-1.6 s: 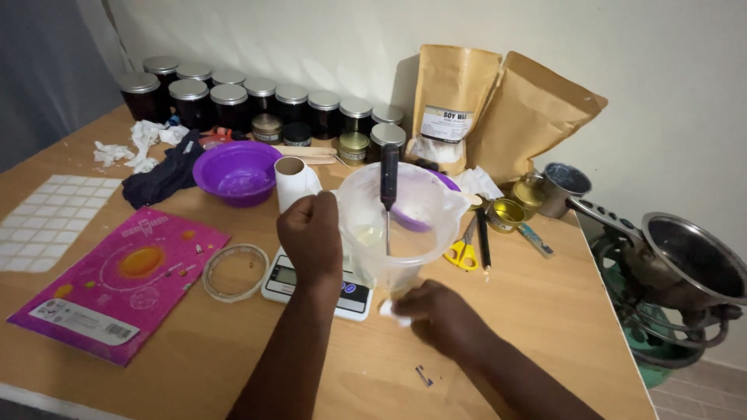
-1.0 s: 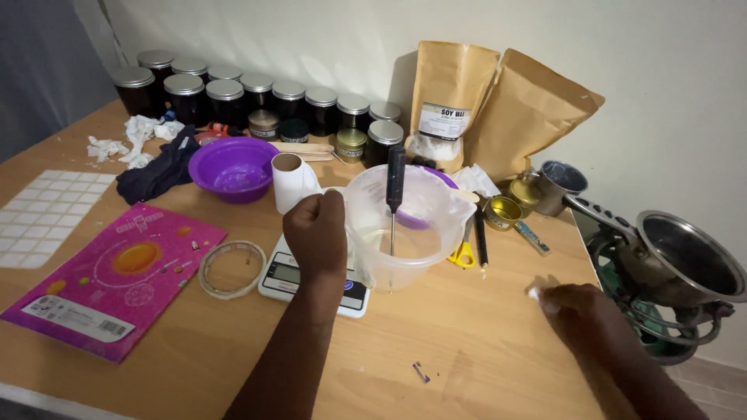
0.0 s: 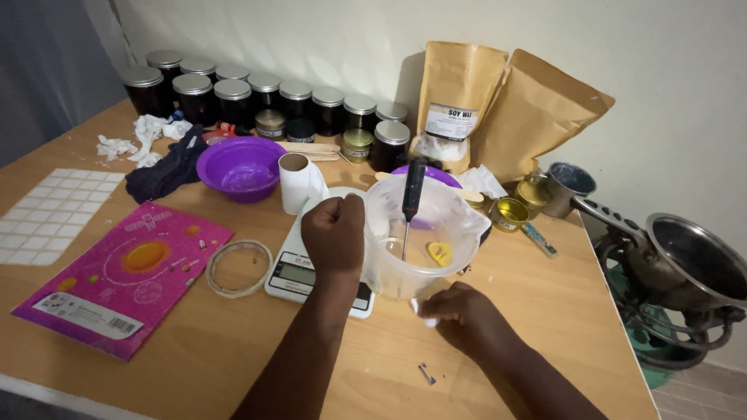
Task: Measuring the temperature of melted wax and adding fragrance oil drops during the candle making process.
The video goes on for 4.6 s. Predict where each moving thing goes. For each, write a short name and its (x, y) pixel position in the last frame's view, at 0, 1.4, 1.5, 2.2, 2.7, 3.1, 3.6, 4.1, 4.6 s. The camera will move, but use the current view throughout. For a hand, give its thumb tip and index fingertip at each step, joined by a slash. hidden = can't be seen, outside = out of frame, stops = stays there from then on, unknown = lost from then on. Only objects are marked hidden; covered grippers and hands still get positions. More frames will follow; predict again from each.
clear plastic measuring jug: (420, 237) (422, 237) (424, 239) (434, 250) (471, 265) (492, 253) (492, 253) (492, 253) (473, 260)
black-handled probe thermometer: (411, 208) (414, 211) (414, 212) (427, 219) (464, 235) (466, 229) (466, 229) (466, 229) (475, 223)
small crumpled white tissue: (424, 312) (494, 254) (492, 260) (485, 299) (451, 345) (466, 295) (401, 216) (320, 217) (254, 218)
left hand: (352, 207)/(333, 232) (360, 202)/(361, 232) (360, 204)/(361, 234) (375, 215)/(357, 238) (422, 217)/(411, 251) (465, 313)/(474, 247) (403, 210)/(400, 206) (280, 202)/(276, 173) (415, 223)/(409, 246)
right hand: (427, 315)/(414, 313) (492, 261)/(489, 248) (491, 269)/(487, 255) (490, 308)/(482, 306) (456, 347)/(451, 341) (479, 299)/(481, 290) (422, 263)/(415, 245) (388, 330)/(365, 316) (477, 240)/(478, 234)

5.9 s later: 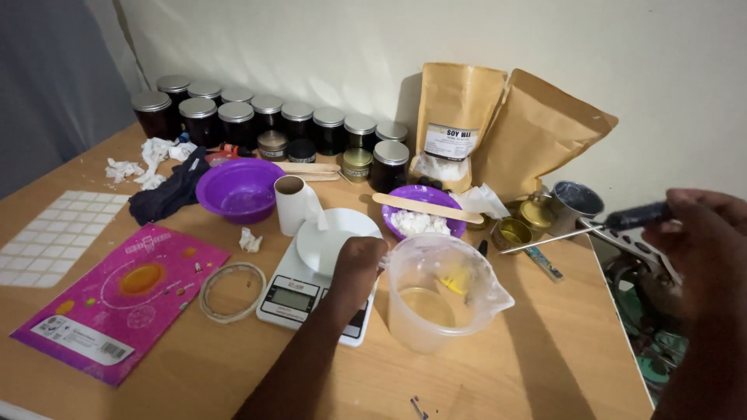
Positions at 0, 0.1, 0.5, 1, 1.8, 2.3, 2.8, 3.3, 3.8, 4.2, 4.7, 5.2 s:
clear plastic measuring jug: (441, 292) (440, 291) (440, 292) (436, 282) (417, 247) (424, 253) (422, 256) (428, 267) (428, 277) (432, 281) stops
black-handled probe thermometer: (619, 222) (610, 235) (525, 283) (512, 286) stops
small oil bottle with pale green label: hidden hidden hidden hidden hidden (420, 148) (410, 173) (417, 180) stops
left hand: (385, 250)/(364, 259) (385, 247)/(365, 260) (385, 247)/(360, 259) (378, 235)/(382, 249) (370, 231)/(373, 228) (361, 229)/(374, 233) (359, 227)/(372, 232) (369, 229)/(381, 238) (364, 227)/(378, 237) (365, 227)/(379, 236) (370, 229)/(382, 241) (371, 224)/(385, 238)
right hand: (675, 200)/(681, 199) (636, 245)/(644, 215) (545, 282)/(545, 277) (514, 231)/(520, 230) (435, 181)/(406, 181) (435, 139)/(427, 135) (427, 182)/(413, 182) (451, 186)/(431, 191) (445, 191)/(432, 182) (506, 177)/(502, 161) (530, 191)/(525, 200) (490, 189)/(489, 176)

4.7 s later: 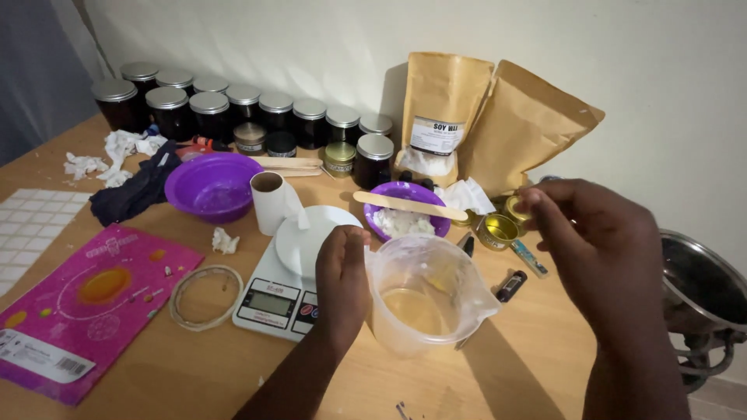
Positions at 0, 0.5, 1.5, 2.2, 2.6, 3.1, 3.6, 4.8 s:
clear plastic measuring jug: (428, 296) (428, 293) (423, 292) (421, 294) (426, 300) (434, 322) stops
small oil bottle with purple and white label: (427, 186) (427, 186) (434, 191) (446, 174) (485, 205) (425, 266) (418, 273) (401, 264)
black bottle cap: (427, 182) (427, 182) hidden (461, 165) (507, 192) (444, 251) (443, 259) (428, 252)
left hand: (356, 232)/(369, 245) (357, 227)/(372, 242) (347, 225)/(367, 236) (344, 222)/(365, 236) (347, 231)/(364, 242) (440, 278)/(422, 244) (436, 278)/(427, 274) (421, 271)/(409, 242)
right hand: (527, 194)/(522, 203) (482, 190)/(481, 176) (445, 203)/(442, 194) (460, 172)/(466, 164) (519, 187)/(505, 188) (442, 226)/(451, 254) (452, 221)/(464, 289) (443, 235)/(440, 257)

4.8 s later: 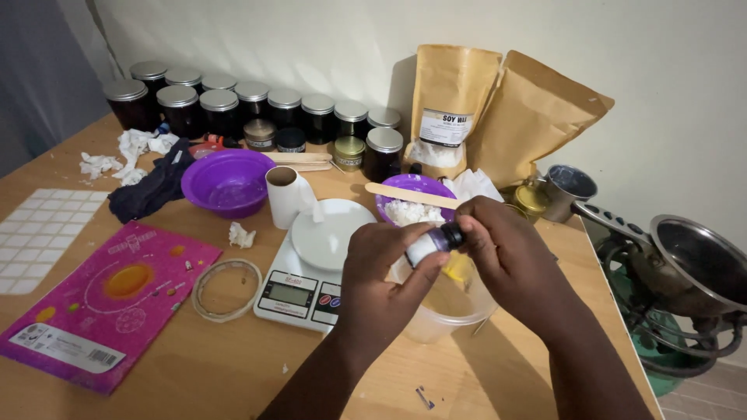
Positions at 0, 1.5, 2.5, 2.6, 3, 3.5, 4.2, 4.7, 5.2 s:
small oil bottle with purple and white label: (426, 246) (435, 260) (450, 271) (446, 265) (443, 255) (429, 241) (422, 227) (414, 223) (416, 236)
black bottle cap: (452, 234) (456, 254) (484, 250) (472, 254) (471, 247) (456, 235) (478, 222) (506, 200) (497, 206)
left hand: (441, 255)/(430, 227) (440, 269)/(439, 240) (466, 295)/(454, 248) (462, 279)/(447, 248) (446, 259)/(454, 244) (422, 238)/(426, 239) (405, 225)/(407, 217) (409, 229)/(401, 217) (419, 246)/(411, 224)
right hand: (464, 219)/(459, 241) (462, 223)/(485, 275) (460, 247)/(483, 265) (464, 225)/(490, 269) (480, 212)/(488, 260) (471, 219)/(462, 228) (480, 237)/(476, 213) (511, 220)/(510, 187) (499, 224)/(493, 194)

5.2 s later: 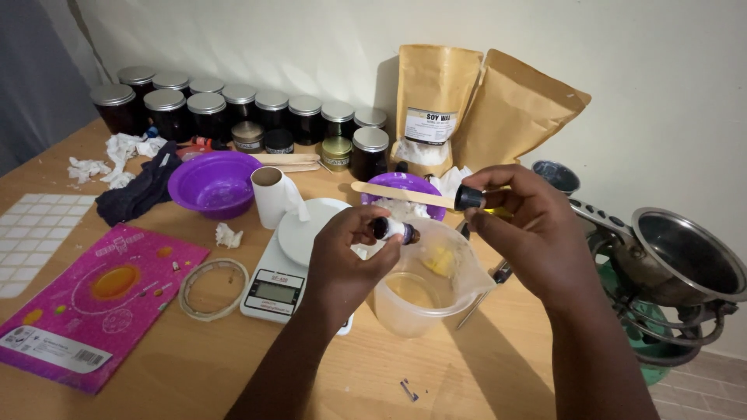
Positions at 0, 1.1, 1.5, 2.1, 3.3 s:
small oil bottle with purple and white label: (394, 230) (393, 230) (400, 217) (398, 220) (410, 245)
black bottle cap: (469, 198) (461, 200) (440, 210) (434, 212) (436, 235)
left hand: (397, 240)/(389, 218) (395, 237)/(390, 215) (389, 224)/(388, 207) (395, 233)/(387, 215) (419, 263)/(400, 236)
right hand: (471, 216)/(465, 186) (466, 215)/(459, 188) (448, 225)/(435, 196) (442, 240)/(435, 198) (438, 215)/(461, 250)

